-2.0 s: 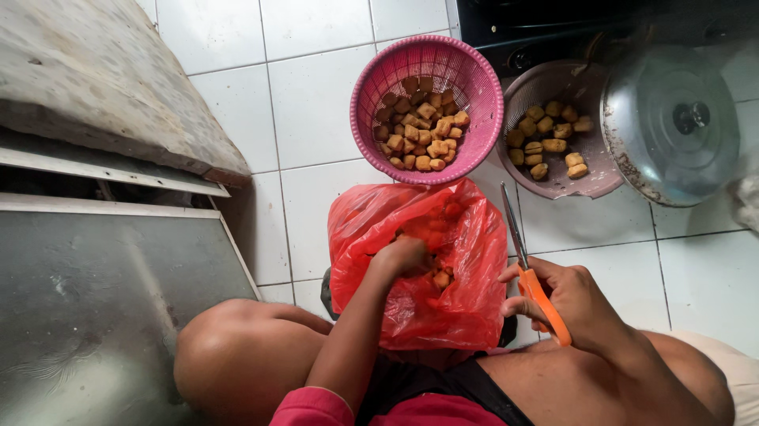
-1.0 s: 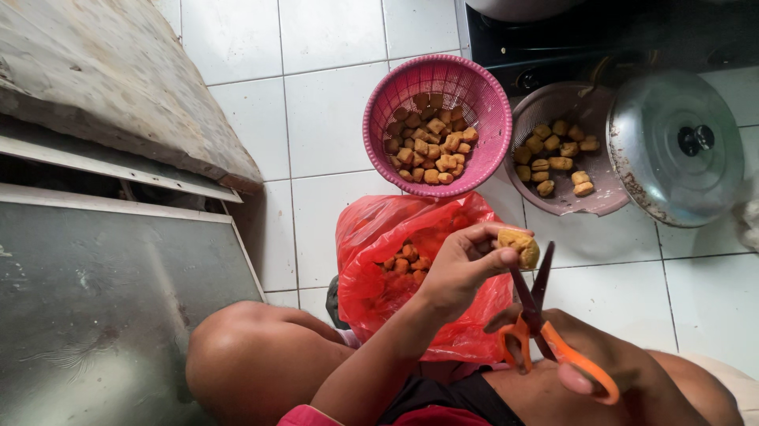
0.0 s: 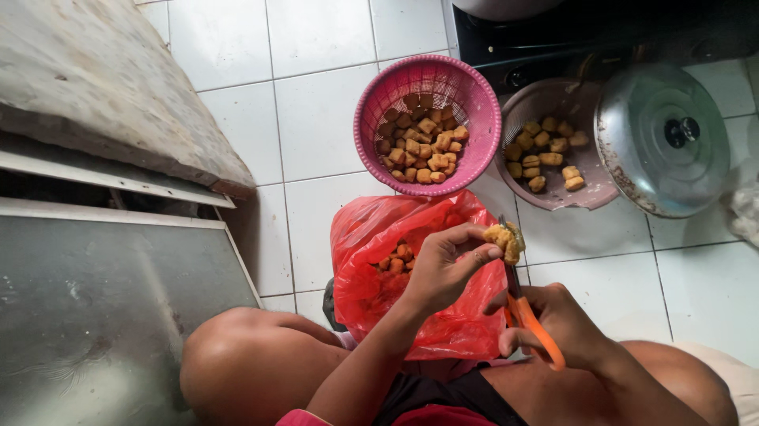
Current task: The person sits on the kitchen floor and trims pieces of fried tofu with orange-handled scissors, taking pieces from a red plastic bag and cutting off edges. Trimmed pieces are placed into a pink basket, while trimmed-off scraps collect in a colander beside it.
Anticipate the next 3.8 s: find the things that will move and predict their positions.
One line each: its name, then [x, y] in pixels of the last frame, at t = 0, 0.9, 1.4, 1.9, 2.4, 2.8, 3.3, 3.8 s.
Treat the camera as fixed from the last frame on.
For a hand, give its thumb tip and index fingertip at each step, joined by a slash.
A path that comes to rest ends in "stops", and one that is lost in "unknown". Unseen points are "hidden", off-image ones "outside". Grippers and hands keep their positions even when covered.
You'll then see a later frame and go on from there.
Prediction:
orange-handled scissors: [518, 298] [511, 301] [515, 294] [494, 298] [501, 301] [540, 272] [553, 266] [540, 267]
fried tofu piece: [504, 243] [468, 231] [473, 226] [455, 236] hidden hidden hidden hidden
left hand: [494, 249]/[500, 242] [448, 225]/[467, 206] [461, 227]/[470, 210] [470, 226]/[464, 222] [449, 267]/[454, 282] [428, 274]/[418, 247] [437, 277]/[427, 257] [441, 235]/[440, 229]
right hand: [498, 343]/[491, 317] [503, 351]/[494, 328] [506, 339]/[493, 315] [486, 339]/[479, 313] [491, 337]/[489, 292] [515, 298]/[520, 267] [518, 289]/[526, 261] [512, 305]/[513, 272]

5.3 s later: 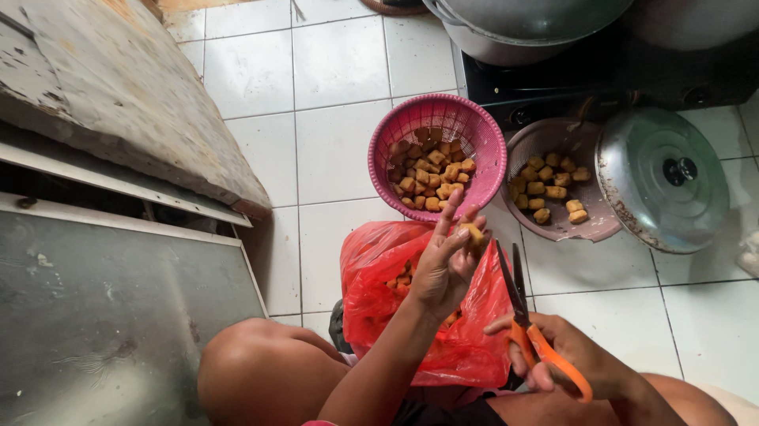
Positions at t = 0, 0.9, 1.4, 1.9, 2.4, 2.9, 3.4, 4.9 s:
orange-handled scissors: [523, 322] [564, 315] [560, 315] [554, 313] [549, 309] [520, 335] [532, 330] [536, 319]
fried tofu piece: [473, 234] [453, 201] hidden hidden hidden hidden hidden hidden
fried tofu piece: hidden hidden hidden hidden [456, 273] [470, 238] [508, 276] hidden
left hand: [463, 233]/[457, 195] [471, 226]/[439, 186] [471, 337]/[474, 326] [461, 332]/[464, 323] [458, 269]/[466, 271] [459, 244]/[466, 222] [503, 278]/[502, 234] [414, 301]/[406, 284]
right hand: [537, 375]/[491, 333] [561, 343]/[524, 326] [549, 371]/[525, 332] [548, 364]/[517, 325] [543, 354]/[517, 319] [548, 387]/[483, 336] [539, 379]/[503, 342] [530, 364]/[507, 333]

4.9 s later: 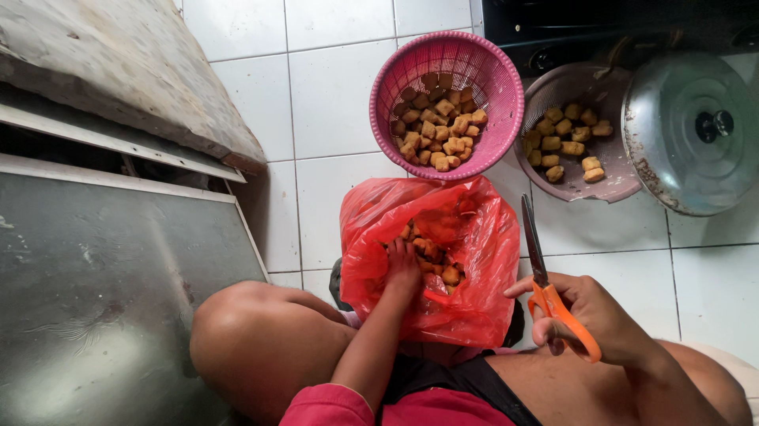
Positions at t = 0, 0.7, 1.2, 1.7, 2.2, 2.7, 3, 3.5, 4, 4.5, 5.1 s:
orange-handled scissors: [542, 283] [540, 286] [531, 303] [531, 308] [534, 297] [532, 280] [523, 289] [553, 267] [560, 270] [554, 274] [552, 267]
fried tofu piece: hidden [480, 199] [492, 199] [490, 204] [515, 238] hidden hidden hidden hidden hidden hidden
fried tofu piece: hidden [472, 224] [474, 239] [468, 242] [474, 245] [484, 171] [493, 187] [515, 209] hidden hidden hidden
left hand: [415, 260]/[408, 242] [467, 194]/[482, 211] [484, 204]/[499, 198] [483, 209]/[494, 210] [511, 252]/[510, 246] [478, 176]/[481, 144] [479, 181]/[488, 156] [516, 209]/[515, 170] [420, 245]/[419, 216] [427, 257]/[405, 226] [428, 257]/[419, 231]
right hand: [532, 327]/[510, 295] [528, 336]/[505, 295] [564, 359]/[492, 315] [571, 359]/[494, 322] [526, 343]/[504, 310] [543, 329]/[497, 299] [557, 341]/[484, 301] [540, 311]/[518, 282] [552, 318]/[525, 284] [539, 321]/[520, 289] [535, 314]/[521, 284]

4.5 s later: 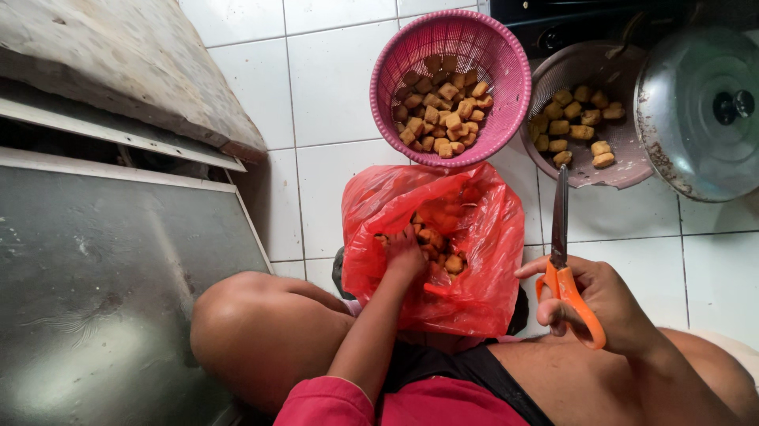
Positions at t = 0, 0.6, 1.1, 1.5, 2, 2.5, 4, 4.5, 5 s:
orange-handled scissors: [559, 263] [557, 256] [559, 258] [543, 269] [530, 299] [559, 255] [533, 291] [553, 262] [553, 268]
fried tofu piece: hidden hidden hidden [483, 202] [485, 203] [513, 173] hidden hidden hidden
fried tofu piece: hidden hidden hidden [471, 235] [481, 244] [498, 212] [502, 201] [478, 157] hidden
left hand: [431, 245]/[408, 214] [431, 245]/[423, 219] [438, 237]/[433, 224] [481, 205]/[490, 212] [486, 204]/[528, 212] [492, 172]/[531, 165] [498, 212]/[481, 149] [481, 179]/[455, 130] [450, 246]/[428, 218]
right hand: [542, 310]/[524, 278] [539, 304]/[525, 273] [539, 304]/[525, 273] [530, 315]/[512, 281] [574, 352]/[498, 308] [546, 298]/[524, 274] [576, 346]/[497, 298] [552, 312]/[523, 287] [546, 313]/[520, 285]

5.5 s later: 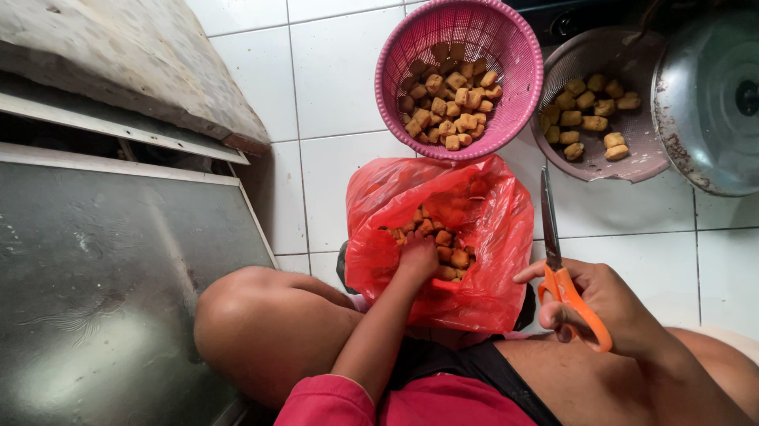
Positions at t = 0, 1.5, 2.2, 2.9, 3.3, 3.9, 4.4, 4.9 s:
orange-handled scissors: [555, 265] [548, 305] [545, 286] [529, 271] [523, 296] [506, 291] stops
fried tofu piece: hidden [523, 231] [526, 239] [492, 206] [602, 90] hidden hidden hidden
left hand: [440, 252]/[432, 237] [522, 235]/[522, 228] [537, 264]/[525, 227] [501, 202]/[491, 199] [549, 188]/[542, 184] [446, 253]/[445, 226] [442, 263]/[432, 243] [435, 256]/[428, 251]
right hand: [542, 312]/[523, 282] [597, 371]/[505, 313] [529, 321]/[518, 289] [516, 310]/[493, 270] [510, 344]/[487, 288] [497, 330]/[493, 289] [496, 325]/[488, 284] [499, 323]/[492, 287]

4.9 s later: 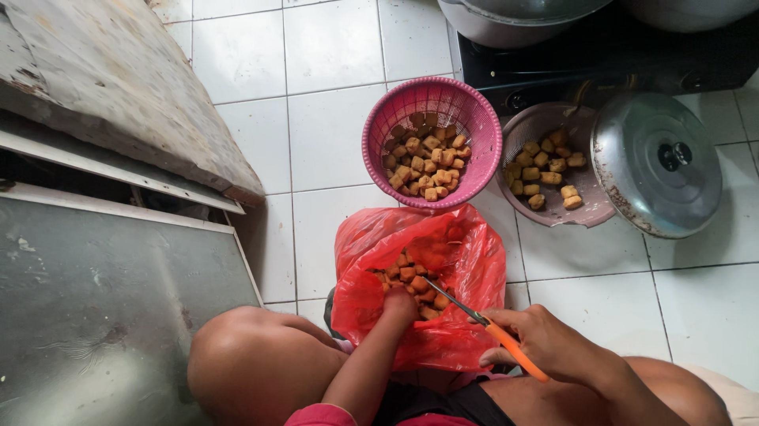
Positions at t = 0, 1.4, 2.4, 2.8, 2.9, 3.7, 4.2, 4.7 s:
orange-handled scissors: [486, 323] [512, 325] [520, 293] [524, 281] [523, 284] [507, 308] [523, 309] [536, 300]
fried tofu piece: hidden [470, 230] [482, 244] [460, 244] [456, 234] hidden hidden hidden
fried tofu piece: hidden [450, 250] [474, 273] [474, 253] [474, 249] [474, 212] [510, 253] hidden
left hand: [420, 303]/[413, 297] [458, 237]/[480, 222] [472, 249]/[488, 229] [465, 248]/[469, 248] [463, 229]/[468, 229] [460, 206]/[468, 180] [504, 254]/[498, 219] [446, 237]/[442, 230]
right hand: [483, 360]/[474, 325] [551, 378]/[474, 331] [514, 332]/[487, 299] [506, 314]/[496, 288] [503, 313]/[494, 289] [530, 353]/[474, 316] [543, 370]/[480, 315] [526, 342]/[505, 312]

